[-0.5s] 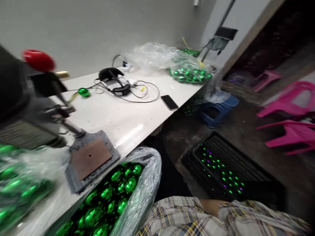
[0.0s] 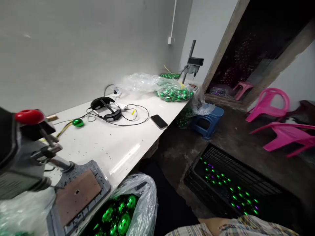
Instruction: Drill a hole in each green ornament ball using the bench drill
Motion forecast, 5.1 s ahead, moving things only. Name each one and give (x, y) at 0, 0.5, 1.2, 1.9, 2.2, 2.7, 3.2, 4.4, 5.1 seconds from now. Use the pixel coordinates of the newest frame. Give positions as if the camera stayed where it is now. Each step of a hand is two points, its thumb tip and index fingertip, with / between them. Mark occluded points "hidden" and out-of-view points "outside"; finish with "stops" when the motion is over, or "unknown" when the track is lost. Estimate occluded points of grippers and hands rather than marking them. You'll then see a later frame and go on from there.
drill feed lever with red knob: (31, 118) (31, 118) (31, 118) (31, 118) (31, 118) (31, 118) (31, 118) (31, 118) (41, 125)
green ornament ball: (78, 123) (78, 123) (78, 123) (78, 123) (78, 123) (78, 123) (98, 133) (31, 196) (12, 219)

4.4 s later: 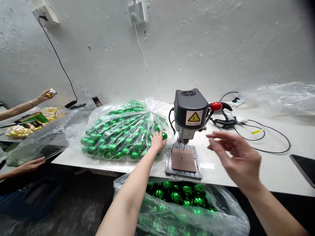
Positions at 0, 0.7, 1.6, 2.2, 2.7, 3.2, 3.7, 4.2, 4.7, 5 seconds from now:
drill feed lever with red knob: (216, 107) (214, 106) (215, 105) (215, 106) (216, 107) (221, 124) (219, 144) (221, 121) (218, 115) (218, 115)
green ornament ball: hidden (167, 154) (179, 152) (184, 154) (184, 154) (184, 155) (184, 154) (183, 154) hidden hidden
left hand: (165, 139)/(162, 132) (165, 152)/(164, 147) (181, 154)/(175, 146) (186, 160)/(183, 149) (188, 159)/(182, 149) (187, 159)/(182, 149) (187, 159)/(182, 148) (187, 157)/(180, 149) (164, 141)/(163, 139) (167, 139)/(160, 133)
right hand: (209, 144)/(212, 133) (207, 93)/(206, 95) (210, 86)/(214, 99) (208, 84)/(212, 101) (208, 88)/(218, 104) (214, 105)/(222, 127) (210, 138)/(224, 151) (211, 105)/(220, 122) (210, 97)/(219, 113) (211, 94)/(219, 113)

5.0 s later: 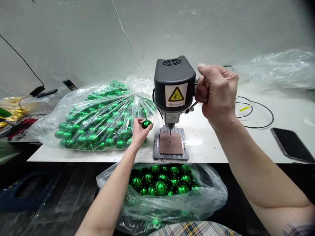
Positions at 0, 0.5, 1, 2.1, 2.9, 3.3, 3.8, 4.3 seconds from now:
drill feed lever with red knob: (207, 92) (208, 90) (209, 90) (208, 91) (205, 127) (210, 100) (207, 87) (206, 85)
green ornament ball: (146, 124) (163, 140) (168, 139) (170, 138) (171, 138) (169, 139) hidden hidden
left hand: (153, 125)/(145, 120) (167, 146)/(164, 135) (172, 144)/(170, 134) (174, 143)/(168, 133) (175, 143)/(168, 135) (173, 142)/(166, 135) (148, 124)/(152, 123) (151, 113)/(147, 108)
right hand: (199, 60)/(208, 88) (205, 54)/(209, 86) (209, 49)/(213, 87) (201, 57)/(211, 88) (194, 126)/(212, 139) (201, 81)/(210, 104) (197, 64)/(208, 82) (196, 63)/(207, 83)

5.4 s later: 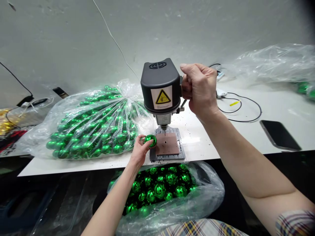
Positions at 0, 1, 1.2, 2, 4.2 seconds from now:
drill feed lever with red knob: (191, 87) (192, 86) (192, 86) (196, 114) (189, 88)
green ornament ball: (151, 141) (163, 137) (165, 138) (166, 140) hidden
left hand: (152, 140)/(146, 136) (168, 142)/(161, 135) (170, 144)/(163, 137) (170, 144)/(163, 135) unknown
right hand: (179, 54)/(192, 83) (179, 60)/(194, 81) (179, 65)/(193, 81) (187, 99)/(199, 121) (178, 65)/(190, 87)

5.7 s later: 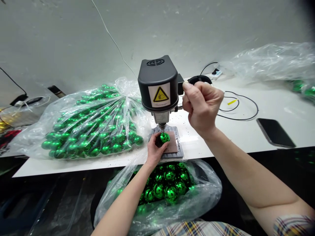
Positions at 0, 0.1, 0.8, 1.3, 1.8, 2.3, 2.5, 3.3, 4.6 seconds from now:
drill feed lever with red knob: (195, 103) (195, 108) (191, 88) (187, 83) (186, 83) (188, 81) (187, 79) (187, 78) (195, 123)
green ornament ball: hidden hidden hidden hidden (132, 107) (152, 137) (158, 142) (161, 139) (164, 138)
left hand: (168, 142)/(162, 133) (168, 142)/(162, 134) (165, 143)/(158, 137) (139, 117)/(140, 115) (137, 108)/(135, 106) (150, 135)/(150, 132) (155, 140)/(155, 137) (165, 143)/(161, 134) (170, 143)/(164, 132)
right hand: (184, 81)/(195, 107) (185, 94)/(197, 116) (178, 66)/(192, 86) (175, 61)/(188, 77) (175, 64)/(188, 79) (177, 60)/(189, 75) (175, 58)/(187, 71) (177, 58)/(189, 71) (185, 117)/(199, 132)

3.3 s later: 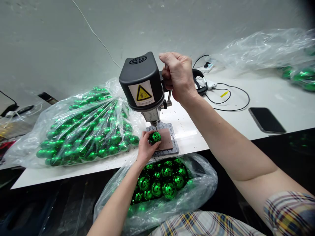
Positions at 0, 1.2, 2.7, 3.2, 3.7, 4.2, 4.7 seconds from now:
drill feed lever with red knob: (171, 75) (180, 119) (170, 80) (168, 79) (169, 80) stops
green ornament ball: hidden hidden hidden hidden (126, 120) (151, 136) (158, 136)
right hand: (158, 55)/(170, 67) (170, 114)/(186, 128) (157, 58)/(170, 77) (155, 57)/(169, 79) (156, 55)/(170, 78) (155, 46)/(172, 75) (155, 47)/(172, 75)

